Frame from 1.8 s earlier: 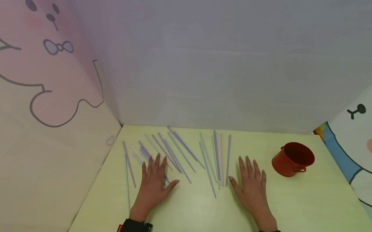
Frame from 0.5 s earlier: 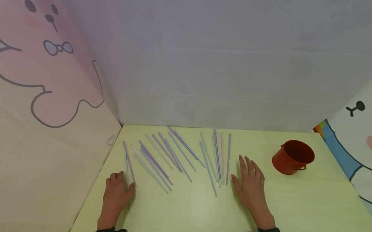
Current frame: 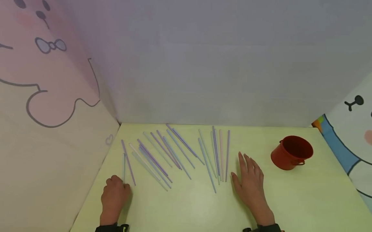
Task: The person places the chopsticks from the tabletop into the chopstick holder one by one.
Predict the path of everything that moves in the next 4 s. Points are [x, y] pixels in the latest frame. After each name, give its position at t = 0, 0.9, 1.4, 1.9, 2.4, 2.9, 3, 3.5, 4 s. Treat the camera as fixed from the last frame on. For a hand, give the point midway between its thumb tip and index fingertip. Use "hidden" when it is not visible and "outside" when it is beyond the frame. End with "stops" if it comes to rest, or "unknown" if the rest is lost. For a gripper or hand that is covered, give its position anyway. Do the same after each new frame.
light blue chopstick: [124, 175] [131, 163] [161, 160] [182, 162] [199, 168] [204, 170] [206, 170] [231, 167] [260, 159]
left hand: [121, 186] [127, 180] [154, 176] [172, 178] [187, 183] [191, 186] [191, 188] [168, 183] [143, 177]
right hand: [236, 165] [231, 164] [216, 170] [205, 169] [203, 168] [206, 168] [210, 167] [240, 159] [270, 154]

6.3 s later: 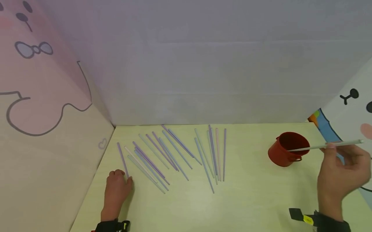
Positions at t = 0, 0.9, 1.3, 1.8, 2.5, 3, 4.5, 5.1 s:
light blue chopstick: [325, 146] [313, 154] stops
purple chopstick: [124, 164] [122, 165] [121, 164] [124, 160] [136, 154] [149, 156] [196, 169] [199, 171]
left hand: [126, 177] [123, 184] [122, 184] [124, 182] [134, 178] [142, 179] [179, 184] [182, 186]
right hand: [336, 142] [332, 154] [346, 158] [332, 160] [295, 162] [252, 159] [199, 168] [199, 171]

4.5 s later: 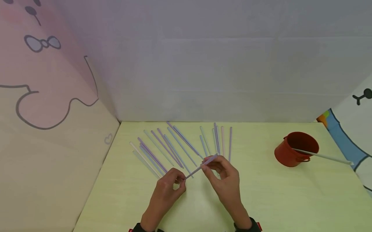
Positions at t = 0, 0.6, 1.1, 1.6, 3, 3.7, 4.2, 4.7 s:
purple chopstick: [202, 166] [205, 168] [219, 164] [256, 150] [334, 151] [327, 157] [325, 158] [322, 156]
pale green chopstick: [151, 170] [151, 170] [151, 170] [151, 170] [151, 170] [151, 170] [149, 170] [140, 171]
left hand: [183, 181] [187, 183] [179, 181] [158, 175] [148, 170] [149, 173] [148, 174] [140, 180]
right hand: [204, 166] [205, 168] [222, 161] [260, 149] [359, 145] [338, 148] [347, 149] [355, 152]

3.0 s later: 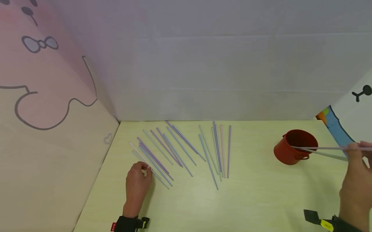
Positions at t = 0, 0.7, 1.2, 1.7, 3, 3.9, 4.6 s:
purple chopstick: [332, 148] [326, 154] [323, 155] [321, 154] [316, 153] stops
pale green chopstick: [151, 169] [151, 169] [149, 170] [140, 171] [144, 152] [173, 156] [188, 167]
left hand: [148, 169] [148, 172] [148, 173] [140, 180] [143, 169] [168, 168] [181, 174]
right hand: [357, 143] [337, 146] [346, 147] [354, 150] [264, 156] [217, 159] [192, 167]

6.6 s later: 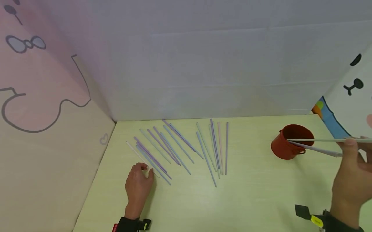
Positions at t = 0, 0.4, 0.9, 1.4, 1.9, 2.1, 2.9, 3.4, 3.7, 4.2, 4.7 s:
pale green chopstick: hidden [331, 142] [316, 148] [318, 150] [315, 149] stops
pale pink chopstick: [143, 160] [143, 160] [143, 160] [142, 161] [138, 159] [138, 159] [138, 157] [143, 149] [156, 143] [188, 145] [203, 153]

